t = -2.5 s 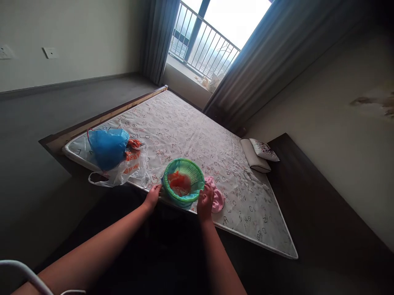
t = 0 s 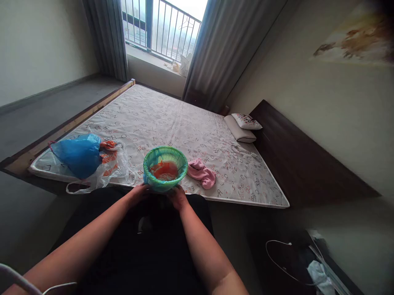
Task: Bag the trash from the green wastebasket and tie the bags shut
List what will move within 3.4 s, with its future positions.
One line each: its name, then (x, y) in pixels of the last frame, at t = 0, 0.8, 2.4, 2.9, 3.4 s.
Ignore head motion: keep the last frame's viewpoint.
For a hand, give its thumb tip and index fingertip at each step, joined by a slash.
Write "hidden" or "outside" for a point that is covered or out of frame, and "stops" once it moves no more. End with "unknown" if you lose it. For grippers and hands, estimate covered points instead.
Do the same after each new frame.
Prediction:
right hand: (171, 187)/(172, 184) (171, 184)/(167, 182) (169, 185)/(163, 184) (168, 185)/(164, 184) (182, 183)/(179, 181)

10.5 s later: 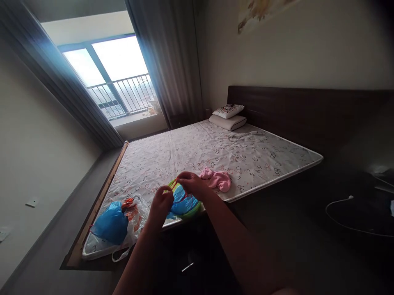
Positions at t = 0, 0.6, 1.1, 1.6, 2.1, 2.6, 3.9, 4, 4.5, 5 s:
blue drawstring bag with trash: (183, 201) (189, 205) (193, 193) (195, 192) (184, 206) (182, 209) (182, 211) (182, 210) (183, 207) (185, 201)
left hand: (174, 191)/(171, 192) (187, 199)/(186, 192) unknown
right hand: (176, 180)/(177, 181) (169, 177)/(170, 184) (158, 201)/(167, 202) (155, 200)/(157, 200) (173, 196)/(170, 192) (177, 206)/(174, 202) (173, 202)/(176, 202) (171, 199)/(175, 199) (171, 192)/(176, 201) (198, 166)/(195, 174)

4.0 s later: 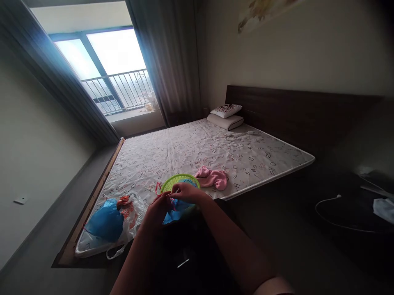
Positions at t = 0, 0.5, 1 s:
blue drawstring bag with trash: (179, 207) (180, 205) (182, 198)
left hand: (167, 194)/(170, 192) (164, 193)/(167, 192) (167, 199)/(170, 204)
right hand: (169, 197)/(172, 197) (168, 190)/(173, 199) (196, 164)/(192, 172)

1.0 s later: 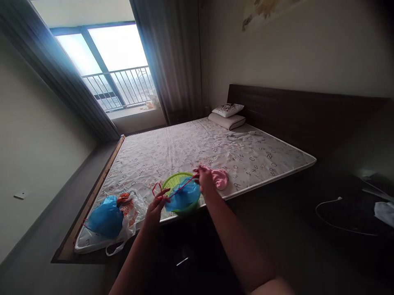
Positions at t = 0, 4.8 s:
blue drawstring bag with trash: (183, 197) (152, 189)
left hand: (167, 197)/(170, 202) (189, 213)/(195, 219)

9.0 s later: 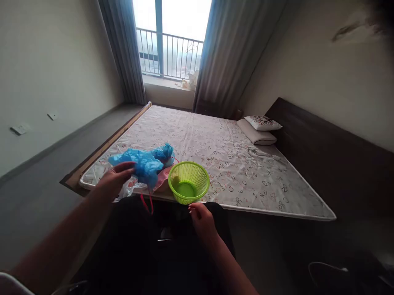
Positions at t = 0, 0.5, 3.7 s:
empty blue drawstring bag: (139, 165) (168, 207) (185, 187)
left hand: (136, 169)/(134, 164) (164, 189)/(159, 194) (166, 181)/(164, 181)

